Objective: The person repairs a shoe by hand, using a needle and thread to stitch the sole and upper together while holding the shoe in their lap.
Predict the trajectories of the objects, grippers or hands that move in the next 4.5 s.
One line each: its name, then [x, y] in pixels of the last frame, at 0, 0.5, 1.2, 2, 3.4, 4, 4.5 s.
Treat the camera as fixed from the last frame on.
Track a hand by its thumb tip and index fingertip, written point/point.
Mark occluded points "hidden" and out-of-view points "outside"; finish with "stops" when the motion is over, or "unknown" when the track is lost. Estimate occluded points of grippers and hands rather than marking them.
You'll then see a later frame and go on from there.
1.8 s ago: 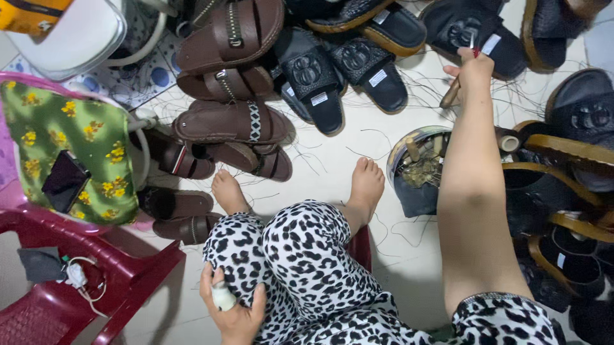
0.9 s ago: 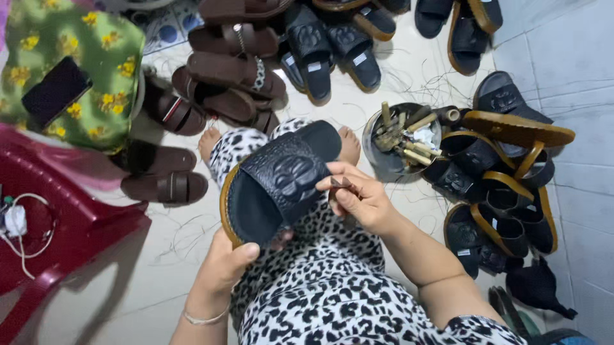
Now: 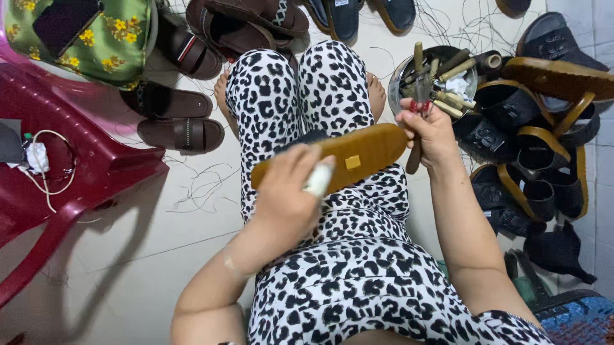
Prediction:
black slide sandal with tan sole: [331, 161] [315, 165] [311, 165] [338, 170] [336, 168] [342, 168] outside
wooden-handled stitching awl: [414, 153] [410, 152] [416, 170] [424, 183] hidden [441, 172] hidden
small red thread snips: [420, 98] [405, 103] [402, 158] [425, 134] [280, 167] hidden hidden
left hand: [318, 187]/[330, 168] [392, 143]/[393, 152] [402, 122]/[400, 125] [315, 182]/[289, 163] [272, 167]/[266, 175] [162, 208]/[144, 219] [261, 157]/[232, 136]
right hand: [403, 112]/[404, 104] [397, 106]/[394, 98] [397, 164]/[408, 150] [430, 138]/[426, 131] [284, 166]/[286, 160] [415, 135]/[411, 124] outside

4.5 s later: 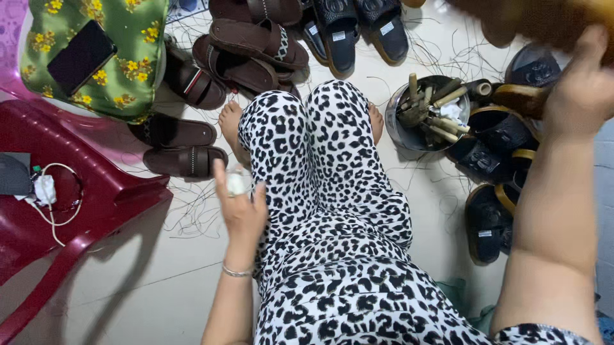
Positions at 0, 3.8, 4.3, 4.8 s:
black slide sandal with tan sole: [537, 21] outside stops
black slide sandal with tan sole: hidden outside [361, 36] [353, 128]
wooden-handled stitching awl: hidden [386, 49] [390, 126] hidden
right hand: [586, 40]/[597, 20] [391, 13]/[388, 23] [385, 85]/[392, 79] [384, 179]/[395, 168]

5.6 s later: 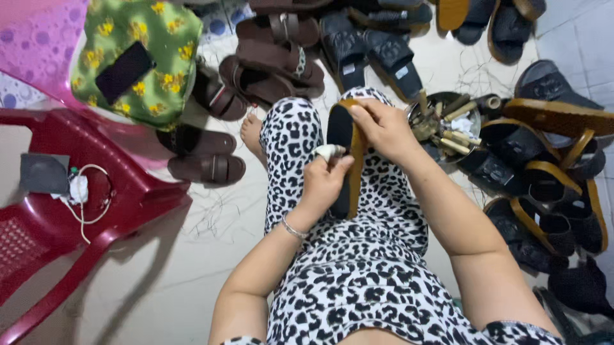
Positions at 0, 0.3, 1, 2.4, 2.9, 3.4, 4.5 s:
wooden-handled stitching awl: hidden hidden [435, 159] [363, 144] [364, 148] [361, 141] [408, 138]
left hand: [351, 158]/[343, 152] [339, 156]/[337, 156] [136, 176]/[147, 178] [356, 170]/[338, 100] [336, 152]/[335, 162] [344, 158]/[344, 140] [332, 142]/[334, 138]
right hand: [352, 107]/[350, 108] [364, 174]/[365, 173] [441, 148]/[444, 103] [369, 148]/[359, 141] [365, 152]/[368, 149] [362, 150]/[349, 129] [413, 146]/[385, 118]

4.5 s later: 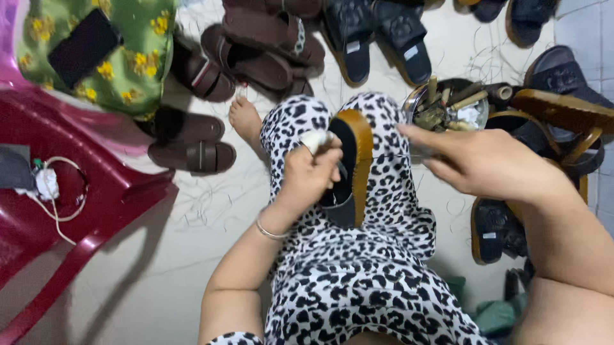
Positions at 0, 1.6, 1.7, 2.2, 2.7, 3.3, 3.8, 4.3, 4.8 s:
wooden-handled stitching awl: [424, 153] hidden hidden [401, 160] [433, 129] [394, 160] [374, 151] [374, 151] [381, 152]
left hand: [337, 151]/[340, 146] [299, 189]/[315, 189] [286, 161]/[307, 146] [217, 83]/[242, 95] [214, 141]/[237, 146] [352, 177]/[327, 106] [359, 175]/[345, 108] [356, 173]/[346, 166] [361, 166]/[360, 148]
right hand: [429, 163]/[400, 127] [556, 113]/[585, 99] [418, 142]/[432, 121] [411, 123]/[407, 159] [413, 153]/[413, 103] [395, 180]/[372, 156] [380, 160]/[374, 149] [388, 166]/[366, 133] [387, 164]/[369, 140]

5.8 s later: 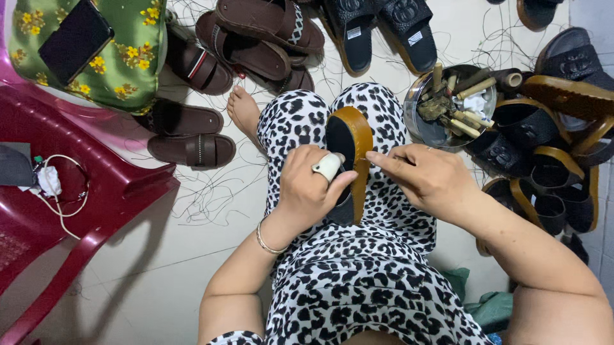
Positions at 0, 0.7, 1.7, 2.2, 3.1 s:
black slide sandal with tan sole: [347, 165] [347, 160] [345, 180] [297, 179] [279, 180]
wooden-handled stitching awl: [393, 162] [379, 150] [497, 200] stops
left hand: [354, 170]/[339, 160] [353, 163]/[343, 174] [305, 153]/[309, 147] [252, 124]/[256, 125] [233, 136]/[233, 138]
right hand: [389, 166]/[370, 158] [386, 159]/[368, 153] [508, 166]/[514, 152] outside outside

